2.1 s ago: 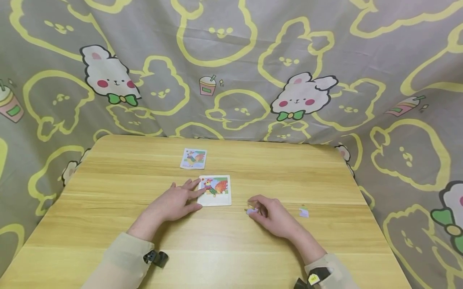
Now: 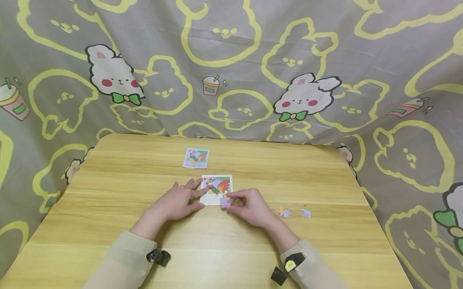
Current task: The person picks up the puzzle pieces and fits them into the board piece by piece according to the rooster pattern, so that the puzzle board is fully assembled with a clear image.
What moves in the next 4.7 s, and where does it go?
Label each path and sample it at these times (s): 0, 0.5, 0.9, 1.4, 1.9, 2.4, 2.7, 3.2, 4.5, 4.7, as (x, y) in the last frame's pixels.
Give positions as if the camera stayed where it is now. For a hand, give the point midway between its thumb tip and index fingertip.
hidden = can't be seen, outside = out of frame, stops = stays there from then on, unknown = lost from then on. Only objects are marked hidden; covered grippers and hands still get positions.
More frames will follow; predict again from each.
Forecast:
purple puzzle piece: (225, 201) (213, 199) (210, 198) (207, 198) stops
right hand: (226, 205) (213, 201) (210, 200) (207, 200) stops

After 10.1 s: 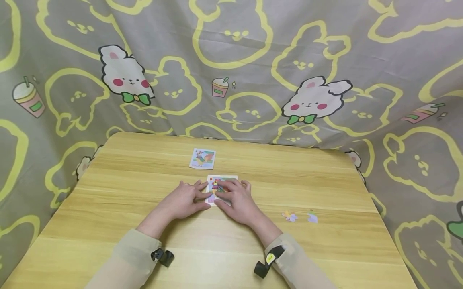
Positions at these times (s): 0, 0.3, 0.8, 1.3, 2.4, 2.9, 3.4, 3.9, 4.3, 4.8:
orange and lavender puzzle piece: (289, 216) (289, 216) (289, 216) hidden (291, 215) (291, 215) (290, 215) (289, 214) (287, 212) (277, 207)
right hand: (214, 198) (214, 200) (224, 204) (256, 210) (291, 216) (292, 217) (290, 217) (289, 215) (287, 213) (276, 208)

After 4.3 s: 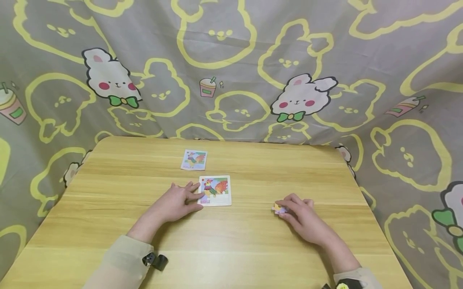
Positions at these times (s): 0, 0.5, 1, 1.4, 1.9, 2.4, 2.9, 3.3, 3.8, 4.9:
orange and lavender puzzle piece: (279, 210) (268, 205) (255, 201) (239, 199) (222, 198) (213, 197) stops
right hand: (279, 211) (267, 206) (253, 202) (237, 201) (220, 201) (212, 199) (212, 199) (212, 199) (216, 200) (216, 201)

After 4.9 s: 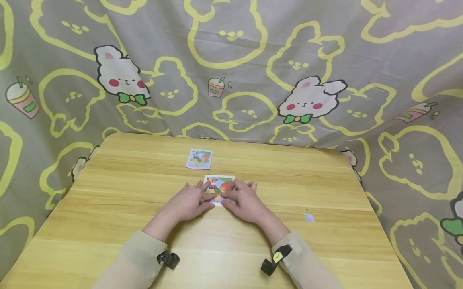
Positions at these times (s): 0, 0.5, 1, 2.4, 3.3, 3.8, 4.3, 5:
green and lavender puzzle piece: (309, 217) (309, 217) (309, 217) (309, 217) (311, 215) (308, 215) (305, 212) (288, 203)
right hand: (221, 200) (233, 202) (253, 202) (308, 210) (312, 219) (309, 218) (308, 214) (289, 204)

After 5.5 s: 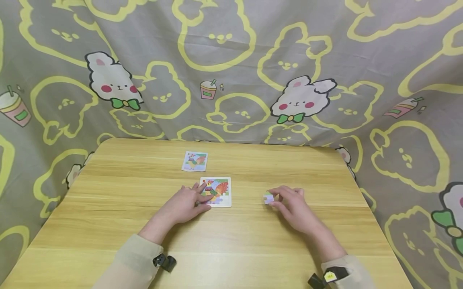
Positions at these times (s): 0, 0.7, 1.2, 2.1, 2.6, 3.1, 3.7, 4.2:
green and lavender puzzle piece: (268, 198) (253, 196) (243, 196) (228, 198) stops
right hand: (271, 200) (254, 197) (244, 196) (228, 200) (225, 201) stops

